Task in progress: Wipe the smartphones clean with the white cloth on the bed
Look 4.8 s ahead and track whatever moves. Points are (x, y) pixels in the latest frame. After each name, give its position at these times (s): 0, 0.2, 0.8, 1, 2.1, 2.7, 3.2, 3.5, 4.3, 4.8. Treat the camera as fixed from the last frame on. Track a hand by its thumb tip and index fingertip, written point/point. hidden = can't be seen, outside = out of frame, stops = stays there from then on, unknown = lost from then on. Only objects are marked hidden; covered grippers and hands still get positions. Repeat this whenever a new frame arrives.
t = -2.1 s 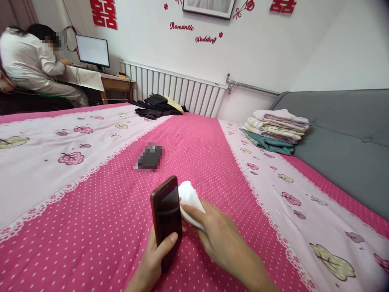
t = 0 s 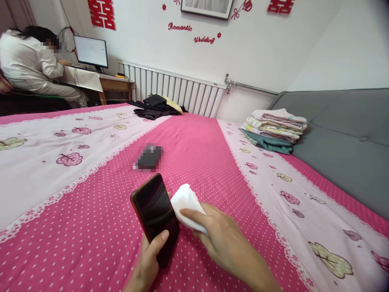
smartphone with iridescent back and reddish edge: (156, 217) (153, 218) (157, 220) (155, 220) (165, 187) (176, 249) (173, 228) (173, 218) (168, 213) (158, 215)
white cloth: (189, 208) (191, 205) (182, 201) (177, 209) (146, 220) (195, 189) (196, 195) (193, 203) (186, 210) (178, 222)
left hand: (166, 225)/(170, 214) (163, 223)/(167, 212) (148, 217)/(170, 213) (140, 217)/(166, 210) (149, 226)/(163, 210) (169, 228)/(194, 251) (181, 259)/(190, 218) (176, 258)/(177, 199) (170, 247)/(175, 203) (158, 232)/(167, 204)
right hand: (203, 231)/(180, 212) (203, 226)/(184, 206) (186, 225)/(178, 196) (182, 240)/(169, 211) (149, 260)/(137, 230) (191, 209)/(188, 184) (192, 212)/(202, 182) (196, 208)/(206, 179) (185, 211)/(193, 183) (177, 217)/(181, 189)

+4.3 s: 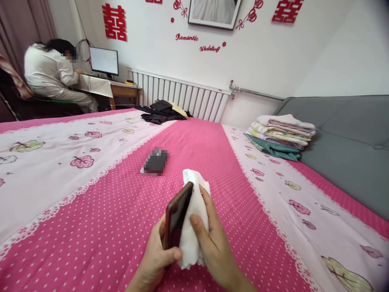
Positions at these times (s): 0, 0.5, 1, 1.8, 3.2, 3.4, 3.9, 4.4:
smartphone with iridescent back and reddish edge: (177, 217) (167, 219) (166, 217) (164, 225) (146, 217) (145, 216) (151, 225) (155, 226)
white cloth: (194, 215) (187, 227) (188, 227) (190, 232) (163, 245) (162, 240) (175, 234) (183, 230)
left hand: (181, 251)/(183, 207) (168, 236)/(175, 208) (164, 239)/(178, 207) (180, 277)/(196, 231) (149, 219)/(167, 209) (150, 216)/(165, 210) (149, 214)/(160, 208) (149, 214)/(164, 209)
right hand: (194, 215)/(201, 188) (186, 221)/(189, 193) (187, 220)/(191, 193) (186, 224)/(187, 196) (148, 284)/(158, 225) (152, 286)/(151, 233) (177, 261)/(168, 227) (189, 254)/(176, 226)

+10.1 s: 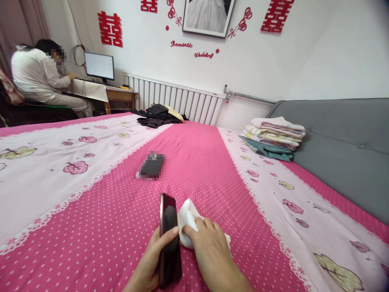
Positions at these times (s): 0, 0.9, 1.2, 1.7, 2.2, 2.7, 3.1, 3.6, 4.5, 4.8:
smartphone with iridescent back and reddish edge: (170, 240) (170, 239) (170, 239) (170, 239) (175, 236) (194, 237) (190, 235) stops
white cloth: (191, 223) (192, 222) (192, 223) (191, 223) (216, 205) (217, 199) (180, 229) (192, 212) (208, 196) (197, 198)
left hand: (181, 227)/(180, 222) (181, 227)/(179, 222) (181, 228)/(180, 222) (181, 227)/(181, 223) (179, 225)/(171, 209) (196, 238)/(181, 209) (159, 216)/(163, 213) (171, 219)/(167, 219) (179, 266)/(180, 228) (179, 266)/(179, 231)
right hand: (194, 234)/(184, 235) (194, 234)/(184, 236) (194, 233)/(184, 235) (195, 234)/(185, 237) (234, 225)/(212, 209) (229, 217)/(213, 199) (182, 254)/(167, 239) (191, 216)/(185, 204) (211, 204)/(206, 188) (205, 213)/(194, 205)

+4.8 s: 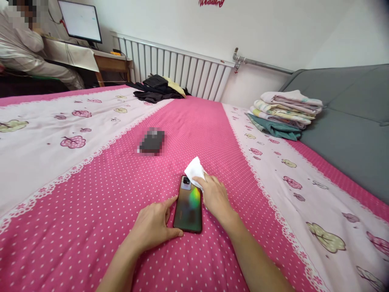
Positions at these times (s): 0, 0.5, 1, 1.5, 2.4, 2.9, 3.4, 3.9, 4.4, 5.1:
white cloth: (196, 173) (192, 186) (186, 178) (206, 184) (216, 206) (218, 181) (212, 188) (210, 219) (206, 220) (200, 201)
left hand: (178, 229)/(178, 201) (179, 229)/(178, 209) (179, 228)/(175, 213) (179, 229)/(179, 203) (178, 230)/(178, 201) (178, 230)/(177, 201) (179, 231)/(177, 204) (177, 230)/(176, 199) (179, 228)/(177, 202) (175, 230)/(173, 192)
right hand: (204, 186)/(192, 179) (206, 204)/(188, 203) (193, 190)/(183, 185) (210, 192)/(200, 190) (204, 190)/(212, 168) (212, 178)/(197, 167) (210, 195)/(194, 188) (212, 228)/(191, 232) (203, 230)/(186, 235) (192, 204)/(176, 195)

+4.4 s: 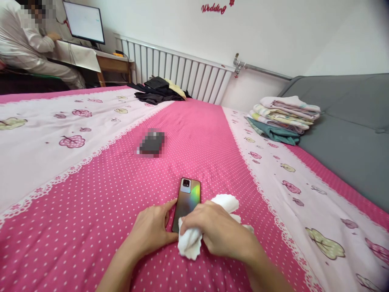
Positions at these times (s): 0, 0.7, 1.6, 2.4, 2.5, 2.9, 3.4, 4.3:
white cloth: (205, 225) (199, 204) (226, 224) (226, 203) (226, 203) (228, 198) (226, 195) (219, 201)
left hand: (178, 232)/(177, 205) (174, 234)/(172, 195) (175, 234)/(174, 194) (174, 234)/(174, 197) stops
right hand: (203, 235)/(186, 239) (192, 208)/(176, 198) (219, 232)/(206, 237) (205, 192)/(204, 187) (209, 191)/(205, 188) (213, 184)/(206, 188) (208, 201)/(204, 188) (205, 200)/(189, 192)

